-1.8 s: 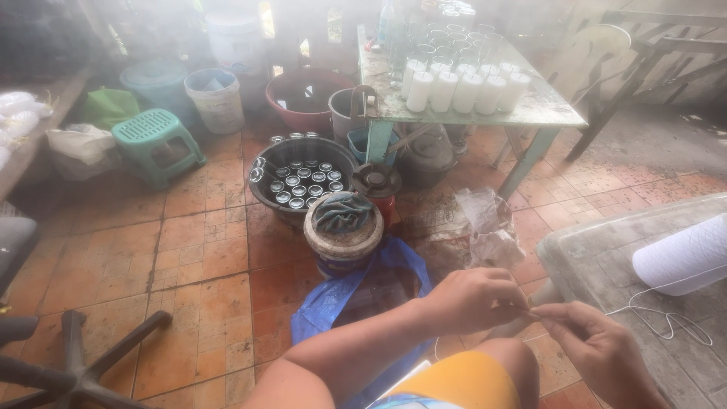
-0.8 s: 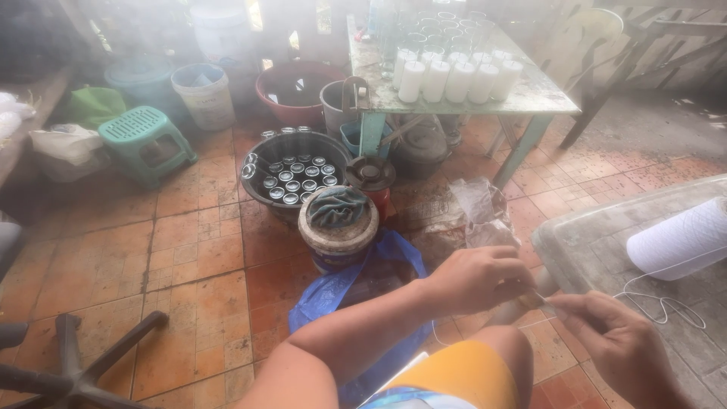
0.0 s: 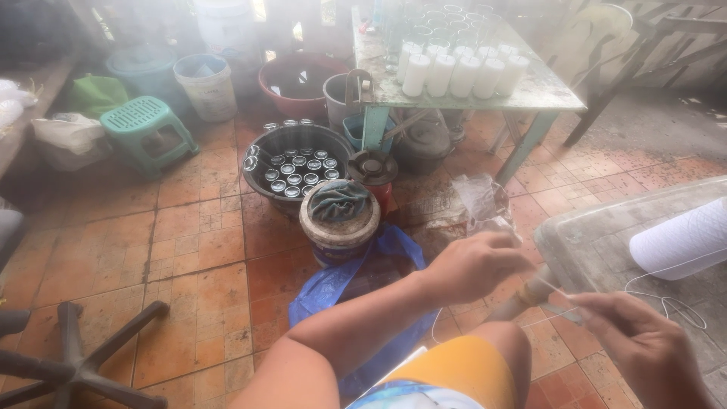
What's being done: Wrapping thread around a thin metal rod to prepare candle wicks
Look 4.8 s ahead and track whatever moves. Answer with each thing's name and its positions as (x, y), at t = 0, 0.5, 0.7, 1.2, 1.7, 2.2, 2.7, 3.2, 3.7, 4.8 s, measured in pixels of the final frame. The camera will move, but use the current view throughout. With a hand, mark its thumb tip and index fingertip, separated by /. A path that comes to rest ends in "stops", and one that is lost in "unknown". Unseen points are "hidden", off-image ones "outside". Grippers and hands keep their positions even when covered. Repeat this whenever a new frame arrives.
white thread strand: (574, 304) (625, 305) (635, 311) (625, 299) (622, 301) (629, 291) (616, 298) (619, 294) (622, 296) (612, 298)
left hand: (517, 270)/(530, 270) outside outside unknown
right hand: (581, 317)/(568, 301) (644, 318)/(635, 307) (657, 327)/(647, 316) (652, 314)/(639, 302) (650, 312)/(633, 301) (659, 299)/(643, 285) (602, 317)/(589, 307) (601, 315)/(584, 310) (594, 313)/(582, 311) (575, 317)/(567, 315)

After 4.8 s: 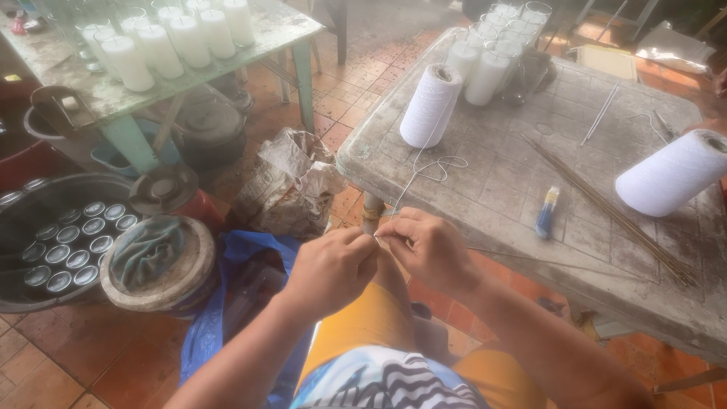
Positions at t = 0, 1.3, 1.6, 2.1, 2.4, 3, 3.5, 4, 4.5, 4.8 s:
thin rod: (517, 257) (517, 255) (511, 247) (519, 246) (520, 254) (519, 246) (508, 241) (506, 238) (504, 224) (515, 236)
left hand: (373, 251)/(366, 261) (385, 272)/(383, 275) (369, 210)/(360, 218) (387, 245)/(373, 250) (370, 231)/(365, 236) (369, 220)/(364, 226) (380, 203)/(369, 212) (380, 227)/(371, 228) (392, 281)/(394, 283) (381, 219)/(365, 230)
right hand: (385, 234)/(381, 236) (391, 233)/(387, 235) (388, 243)/(381, 245) (396, 232)/(391, 238) (397, 237)/(392, 243) (398, 238)/(392, 243) (390, 247)/(387, 252) (387, 250)/(387, 254) (393, 232)/(387, 231) (391, 239)/(388, 244)

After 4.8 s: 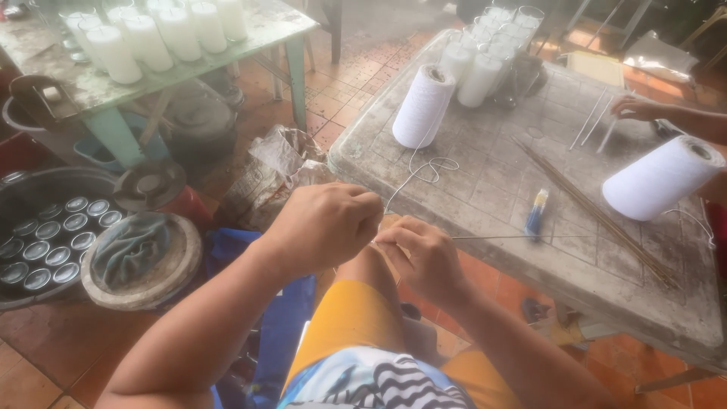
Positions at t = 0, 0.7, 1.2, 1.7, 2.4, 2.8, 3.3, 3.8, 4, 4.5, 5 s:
thin rod: (505, 236) (502, 224) (511, 215) (506, 217) (502, 218) (511, 216) (508, 220) (507, 221) (511, 219) (510, 225) (510, 229)
left hand: (373, 217)/(356, 229) (389, 282)/(384, 284) (385, 281)/(381, 289) (381, 274)/(376, 276) (400, 278)/(387, 278) (368, 246)/(362, 252) (372, 243)/(371, 246) (369, 224)/(360, 227) (402, 291)/(394, 294) (390, 294)/(379, 297) (368, 261)/(371, 261)
right hand: (382, 238)/(379, 243) (387, 231)/(385, 236) (394, 232)/(392, 237) (393, 237)/(392, 240) (395, 232)/(386, 237) (396, 232)/(389, 236) (397, 239)/(391, 244) (397, 241)/(391, 247) (396, 234)/(394, 242) (400, 234)/(391, 236) (397, 241)/(389, 244)

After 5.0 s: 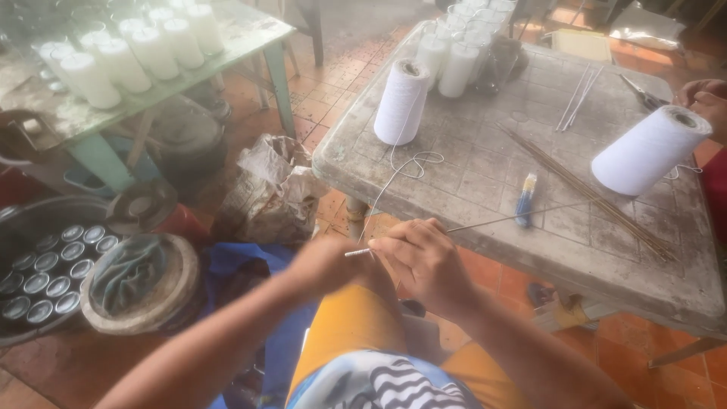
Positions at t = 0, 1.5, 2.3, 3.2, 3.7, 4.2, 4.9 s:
thin rod: (491, 223) (486, 231) (501, 226) (503, 228) (509, 223) stops
white thread strand: (375, 204) (373, 207) (374, 205) (373, 208) (390, 179) (376, 201) (393, 174)
left hand: (358, 266)/(362, 265) (350, 207)/(345, 219) (393, 293)/(376, 309) (369, 187)/(351, 195) (375, 212)/(367, 218) (407, 268)/(396, 267) (386, 206)/(373, 214)
right hand: (379, 246)/(371, 249) (383, 256)/(373, 259) (391, 245)/(380, 242) (392, 253)/(382, 260) (396, 243)/(389, 249) (399, 240)/(401, 251) (404, 244)/(393, 246)

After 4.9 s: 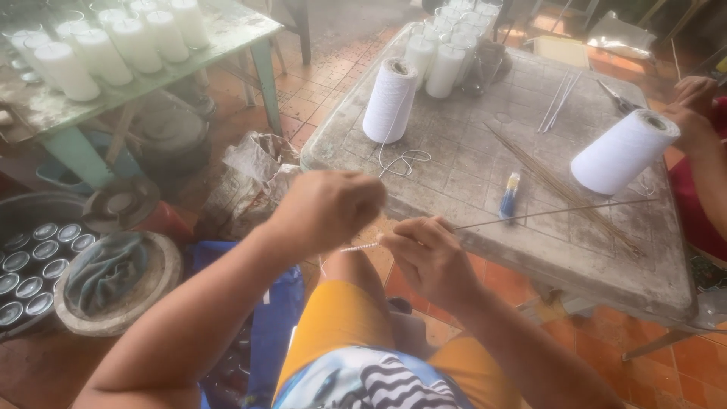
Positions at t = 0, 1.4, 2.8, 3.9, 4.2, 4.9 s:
thin rod: (499, 220) (490, 225) (516, 224) (487, 217) (481, 193) (459, 193)
white thread strand: (383, 172) (365, 202) (381, 175) (355, 225) stops
left hand: (376, 203)/(363, 211) (392, 275)/(388, 280) (395, 232)/(379, 224) (332, 254)/(340, 262) (371, 271)/(386, 268) (397, 305)/(404, 303)
right hand: (393, 241)/(383, 242) (399, 237)/(387, 236) (405, 241)/(400, 248) (413, 269)/(416, 271) (398, 293)/(402, 293) (408, 294)/(399, 300)

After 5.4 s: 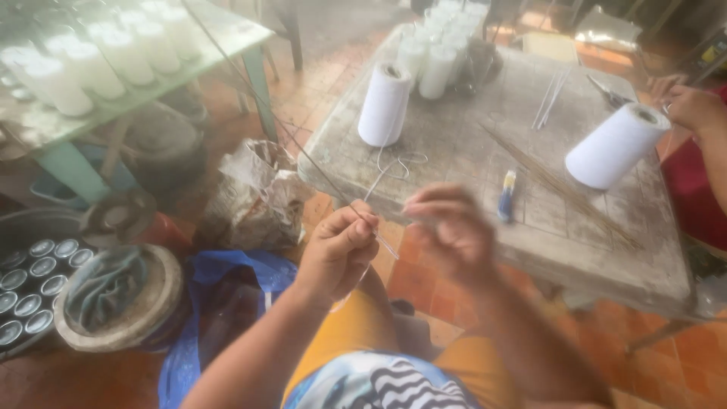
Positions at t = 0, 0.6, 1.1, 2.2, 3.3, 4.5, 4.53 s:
thin rod: (284, 128) (227, 310) (240, 322) (263, 326) (306, 325) (276, 317) (282, 321)
left hand: (368, 221)/(371, 228) (367, 249)/(364, 238) (372, 257)/(371, 248) (380, 267)/(377, 254) stops
right hand: (412, 231)/(412, 211) (395, 236)/(393, 222) (403, 241)/(399, 237) (413, 239)/(408, 243) (417, 244)/(404, 208) (432, 247)/(420, 246) (429, 246)/(416, 235)

